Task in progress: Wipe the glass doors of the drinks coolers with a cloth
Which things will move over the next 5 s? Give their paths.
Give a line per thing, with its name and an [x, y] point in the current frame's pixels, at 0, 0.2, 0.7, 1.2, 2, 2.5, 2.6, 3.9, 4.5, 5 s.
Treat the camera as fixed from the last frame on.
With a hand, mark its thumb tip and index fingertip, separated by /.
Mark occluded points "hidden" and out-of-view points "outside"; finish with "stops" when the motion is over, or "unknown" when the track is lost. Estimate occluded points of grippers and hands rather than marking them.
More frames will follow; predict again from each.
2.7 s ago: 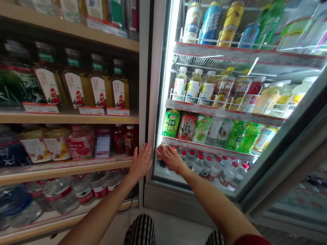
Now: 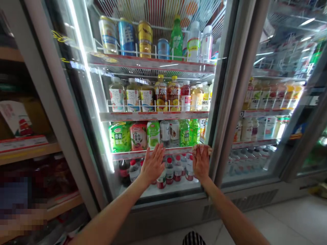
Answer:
beige cleaning cloth: [202, 150] [209, 130] [189, 130] [156, 138] [122, 134] [99, 118] [87, 143] [158, 100] [189, 114] [204, 139]
left hand: [166, 161]/[166, 147] [161, 157]/[161, 143] [151, 154]/[149, 140] [135, 153]/[133, 138] [99, 153]/[94, 138] [75, 156]/[69, 140] [70, 156]/[63, 140] [121, 126]/[115, 110] [135, 128]/[131, 114] [151, 157]/[151, 144]
right hand: [197, 151]/[200, 142] [198, 140]/[203, 129] [183, 138]/[184, 128] [160, 143]/[153, 132] [127, 141]/[116, 131] [103, 136]/[89, 125] [96, 143]/[76, 135] [154, 118]/[148, 103] [186, 121]/[184, 109] [195, 147]/[197, 137]

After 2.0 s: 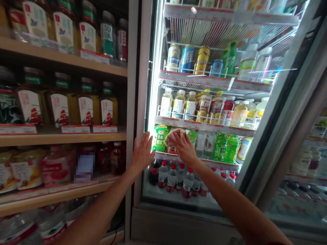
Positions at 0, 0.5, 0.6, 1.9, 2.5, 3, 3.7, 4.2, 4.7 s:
beige cleaning cloth: [174, 137] [160, 120] [148, 139] [212, 114] [239, 131] [251, 159] [197, 173] [189, 163] [175, 155]
left hand: [154, 149]/[153, 136] [139, 147]/[137, 134] [136, 146]/[135, 133] [178, 131]/[177, 117] [186, 134]/[186, 122] [193, 164]/[194, 151] [181, 178]/[181, 164] [170, 179]/[171, 164] [156, 175]/[156, 162]
right hand: [176, 144]/[170, 134] [159, 136]/[153, 125] [153, 140]/[143, 131] [204, 128]/[203, 115] [234, 136]/[235, 125] [238, 165]/[243, 155] [199, 176]/[193, 165] [189, 175]/[185, 163] [174, 173]/[171, 161]

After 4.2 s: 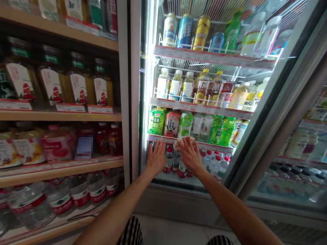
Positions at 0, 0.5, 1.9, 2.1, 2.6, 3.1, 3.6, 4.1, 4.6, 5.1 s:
beige cleaning cloth: [184, 144] [170, 136] [190, 143] [196, 156] [223, 159] [244, 155] [217, 134] [219, 130] [189, 116] [183, 121]
left hand: [165, 157]/[166, 145] [151, 154]/[151, 142] [158, 163]/[159, 150] [167, 164]/[169, 152] [182, 166]/[185, 154] [187, 165]/[190, 153] [203, 155]/[209, 143] [223, 137]/[227, 129] [194, 120]/[194, 107] [185, 128]/[187, 117]
right hand: [183, 154]/[179, 143] [169, 152]/[166, 141] [185, 155]/[185, 144] [193, 162]/[193, 151] [215, 164]/[220, 153] [231, 162]/[241, 154] [213, 143]/[218, 132] [232, 138]/[241, 127] [228, 131]/[238, 121] [210, 124]/[215, 112]

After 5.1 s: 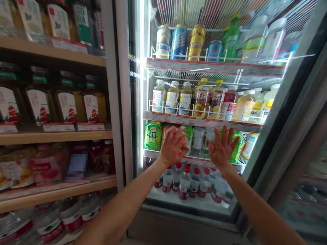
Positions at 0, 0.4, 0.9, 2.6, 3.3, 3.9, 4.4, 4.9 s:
beige cleaning cloth: [179, 140] [149, 132] [173, 134] [163, 92] [208, 119] [229, 95] [273, 96] [253, 121]
left hand: [182, 147]/[183, 134] [156, 137]/[155, 126] [170, 138]/[174, 128] [172, 103]/[174, 88] [205, 125]/[219, 121] [229, 108]/[241, 96] [275, 108]/[288, 98] [253, 135]/[266, 127]
right hand: [211, 142]/[217, 129] [211, 143]/[215, 131] [211, 143]/[215, 131] [214, 134]/[219, 121] [234, 125]/[245, 109] [270, 128]/[288, 111] [310, 132]/outside [321, 136]/outside

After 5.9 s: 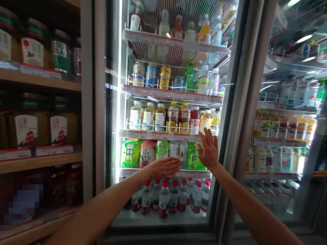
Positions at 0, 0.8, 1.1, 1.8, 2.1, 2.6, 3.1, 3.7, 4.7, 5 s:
beige cleaning cloth: [173, 164] [143, 152] [116, 130] [135, 106] [163, 111] [169, 107] [169, 108] [142, 106] [116, 115] [141, 130]
left hand: [170, 168]/[179, 166] [139, 156]/[148, 152] [122, 136]/[122, 125] [138, 112]/[141, 102] [163, 117]/[168, 109] [167, 111]/[172, 102] [166, 111]/[171, 103] [145, 111]/[149, 102] [125, 121]/[123, 109] [142, 136]/[147, 127]
right hand: [198, 143]/[200, 131] [175, 143]/[174, 131] [174, 143]/[173, 132] [182, 131]/[185, 118] stops

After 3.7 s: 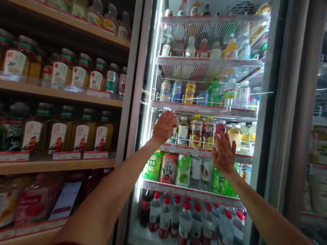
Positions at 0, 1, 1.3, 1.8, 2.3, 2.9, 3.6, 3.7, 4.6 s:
beige cleaning cloth: [171, 120] [148, 127] [168, 143] [152, 139] [161, 131] [183, 138] [195, 122] [219, 123] [200, 144]
left hand: [173, 125]/[178, 116] [154, 133]/[154, 122] [169, 149]/[174, 141] [157, 146]/[159, 136] [166, 138]/[169, 128] [169, 152]/[165, 135] [163, 147]/[159, 134] stops
right hand: [213, 147]/[217, 135] [212, 147]/[216, 134] [212, 148]/[216, 135] [212, 147]/[216, 135] [212, 147]/[217, 135] [170, 146]/[172, 133] [194, 132]/[192, 121] [213, 131]/[214, 119] [196, 155]/[197, 143]

